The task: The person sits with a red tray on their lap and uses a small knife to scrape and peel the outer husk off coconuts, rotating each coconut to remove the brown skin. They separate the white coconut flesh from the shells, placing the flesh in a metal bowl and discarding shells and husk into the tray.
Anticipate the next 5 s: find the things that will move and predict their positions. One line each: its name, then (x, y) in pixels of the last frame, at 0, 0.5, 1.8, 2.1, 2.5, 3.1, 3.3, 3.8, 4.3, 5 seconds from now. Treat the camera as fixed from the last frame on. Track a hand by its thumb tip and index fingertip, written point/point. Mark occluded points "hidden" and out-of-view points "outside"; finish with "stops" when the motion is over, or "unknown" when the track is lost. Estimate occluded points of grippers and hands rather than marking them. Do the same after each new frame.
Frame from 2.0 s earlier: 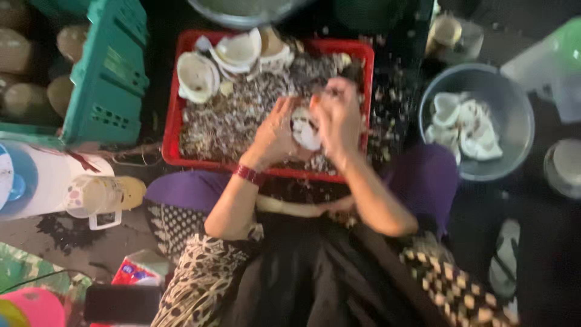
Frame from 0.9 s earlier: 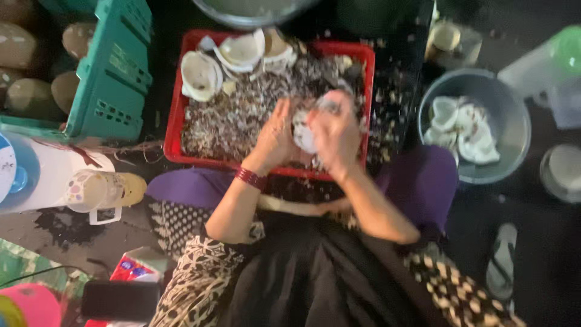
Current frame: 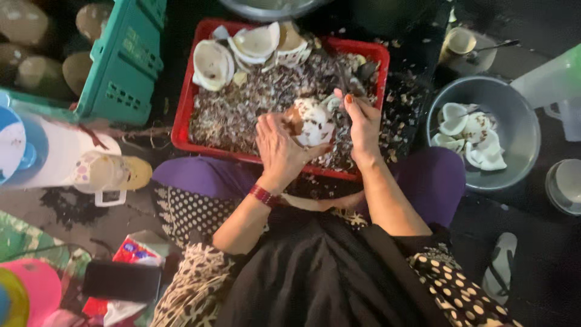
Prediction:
dark-handled peeling knife: (345, 87) (343, 88) (360, 99) (353, 103) (415, 70) (419, 86) (333, 95) (351, 98) (379, 87) (357, 76)
large white coconut piece: (313, 123) (316, 123) hidden outside (376, 69) (454, 117) stops
brown-skinned coconut piece: (332, 104) (332, 104) (332, 104) (332, 104) (332, 104) (332, 104) (332, 104) (334, 99) (332, 86) (319, 110)
left hand: (328, 147)/(282, 116) (324, 144)/(306, 107) (259, 21)/(259, 10) outside (362, 75)/(364, 49) (282, 87)/(279, 73) (298, 107)/(295, 93) (298, 112)/(297, 102) (329, 92)/(330, 74) (315, 135)/(311, 95)
right hand: (345, 97)/(337, 91) (339, 105)/(331, 107) (357, 119)/(349, 112) (348, 117)/(349, 107) (386, 83)/(404, 73) (409, 88)/(421, 73) (342, 111)/(342, 92) (351, 99)/(354, 91) (344, 81)/(358, 84) (345, 101)/(340, 89)

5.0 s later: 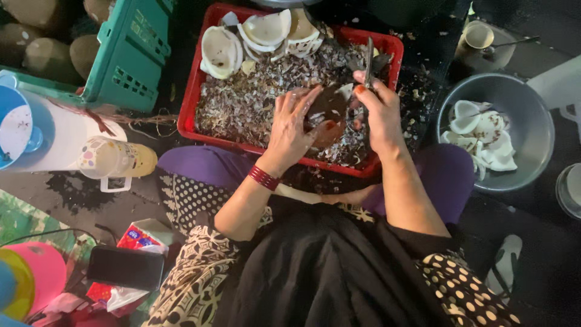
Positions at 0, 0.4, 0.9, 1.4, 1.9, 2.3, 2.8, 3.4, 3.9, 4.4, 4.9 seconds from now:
dark-handled peeling knife: (369, 69) (345, 94) (350, 83) (343, 94) (338, 99) (320, 108) (339, 93) (347, 84) (346, 88) (328, 99) (344, 88)
brown-skinned coconut piece: (329, 103) (326, 103) (327, 102) (321, 104) (325, 107) (318, 117) (322, 111) (328, 111) (325, 113) (319, 120) (324, 118)
left hand: (322, 128)/(320, 87) (322, 123)/(321, 87) (321, 122)/(319, 87) (318, 122)/(315, 90) (333, 123)/(323, 89) (325, 129)/(324, 91) (330, 124)/(321, 90) (333, 130)/(321, 90) (336, 131)/(320, 103) (330, 125)/(317, 94) (337, 137)/(321, 101)
right hand: (355, 94)/(350, 82) (333, 109)/(330, 92) (338, 102)/(338, 91) (336, 100)/(339, 86) (333, 109)/(332, 91) (333, 113)/(328, 95) (329, 106)/(329, 92) (340, 95)/(337, 88) (338, 104)/(340, 96) (329, 104)/(328, 94) (329, 97)/(331, 90)

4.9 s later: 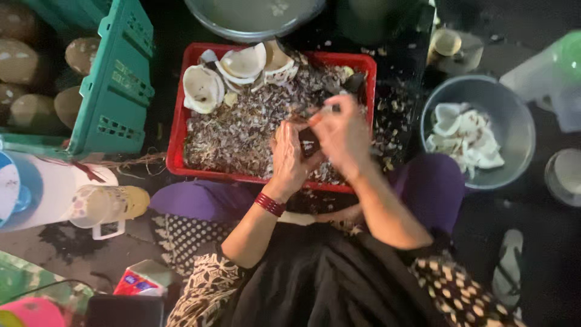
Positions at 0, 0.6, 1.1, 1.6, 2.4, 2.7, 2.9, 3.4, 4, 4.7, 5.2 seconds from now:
dark-handled peeling knife: (325, 108) (305, 114) (322, 111) (315, 126) (299, 115) (316, 110) (329, 109) (314, 124) (295, 135) (326, 106) (321, 116)
brown-skinned coconut piece: (309, 140) (309, 144) (307, 140) (296, 142) (299, 140) (303, 138) (301, 140) (305, 138) (301, 143) (307, 136) (305, 137)
small coconut fragment: hidden hidden hidden hidden hidden hidden (316, 131) (325, 112) (325, 112) hidden hidden
left hand: (325, 155)/(305, 123) (327, 156)/(306, 127) (323, 157)/(307, 122) (315, 153)/(302, 122) (317, 152)/(304, 120) (317, 152)/(304, 122) (318, 150)/(303, 116) (316, 155)/(288, 117) (318, 151)/(301, 109) (314, 155)/(307, 111) (320, 154)/(309, 116)
right hand: (312, 119)/(314, 111) (315, 119)/(319, 120) (321, 125)/(312, 116) (311, 129)/(313, 122) (313, 122)/(316, 116) (310, 122)/(311, 115) (319, 120)/(322, 119) (326, 134)/(321, 137) (307, 137)/(303, 124) (318, 120)/(319, 114) (317, 130)/(316, 122)

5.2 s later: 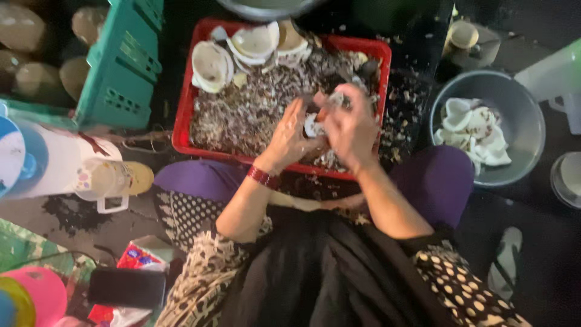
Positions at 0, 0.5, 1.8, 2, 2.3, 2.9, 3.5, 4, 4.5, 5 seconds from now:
dark-handled peeling knife: (330, 101) (305, 110) (341, 87) (307, 105) (339, 90) (336, 90) (332, 87) (329, 101) (329, 91) (329, 93)
left hand: (327, 140)/(319, 100) (326, 133)/(316, 99) (326, 136)/(318, 101) (325, 134)/(321, 105) (327, 137)/(317, 98) (325, 136)/(316, 94) (324, 141)/(314, 104) (323, 137)/(315, 100) (323, 138)/(313, 98) (315, 134)/(302, 99)
right hand: (326, 115)/(325, 107) (311, 117)/(309, 104) (326, 106)/(327, 98) (316, 119)/(314, 104) (330, 106)/(332, 97) (326, 103)/(330, 93) (326, 102)/(325, 102) (325, 101)/(327, 99) (322, 99)/(326, 100) (341, 103)/(333, 104)

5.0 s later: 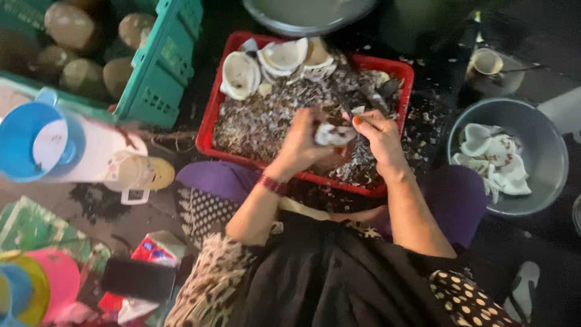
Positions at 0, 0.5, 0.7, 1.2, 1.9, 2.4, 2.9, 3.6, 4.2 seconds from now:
dark-handled peeling knife: (349, 109) (358, 112) (336, 114) (336, 117) (364, 107) (339, 122) (321, 134) (352, 113) (329, 118)
left hand: (332, 148)/(322, 113) (345, 146)/(326, 107) (338, 148)/(326, 110) (351, 161)/(342, 112) (337, 160)/(332, 114) (337, 149)/(339, 115) (341, 151)/(341, 107) (338, 159)/(336, 112) (343, 145)/(330, 109)
right hand: (360, 119)/(352, 120) (356, 124)/(350, 117) (340, 134)/(339, 119) (347, 131)/(343, 118) (348, 125)/(350, 116) (340, 132)/(340, 115) (339, 135)/(334, 117) (346, 128)/(347, 116) (332, 131)/(332, 118)

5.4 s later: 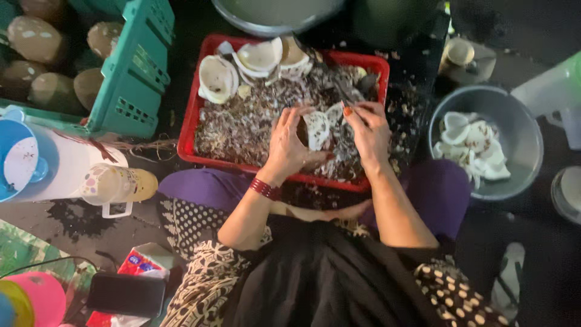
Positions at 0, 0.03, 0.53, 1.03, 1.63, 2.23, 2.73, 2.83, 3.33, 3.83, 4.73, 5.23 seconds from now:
dark-handled peeling knife: (350, 104) (350, 100) (340, 117) (332, 126) (333, 133) (362, 101) (347, 105) (349, 106) (393, 76) (362, 98) (320, 123) (347, 105)
brown-skinned coconut piece: (315, 130) (315, 128) (281, 9) (325, 51) (375, 99) (455, 127) stops
small coconut fragment: (335, 112) (335, 112) (335, 112) (335, 112) (335, 112) (335, 112) (333, 117) (334, 118) (343, 98) (322, 120) (305, 138) (308, 133)
left hand: (326, 151)/(310, 105) (325, 149)/(311, 105) (281, 19)/outside (288, 39)/(286, 41) (405, 91)/(403, 70) (260, 76)/(249, 57) (288, 118)/(288, 101) (285, 119)/(286, 103) (289, 117)/(290, 102) (308, 129)/(310, 105) (318, 142)/(308, 116) (319, 143)/(312, 121)
right hand: (347, 110)/(348, 105) (348, 110)/(350, 106) (342, 126)/(344, 119) (338, 135)/(336, 138) (323, 128)/(325, 130) (359, 109)/(358, 100) (338, 116)/(340, 96) (340, 114)/(344, 95) (359, 101)/(366, 91) (344, 120)/(339, 110) (323, 128)/(321, 118) (329, 118)/(327, 116)

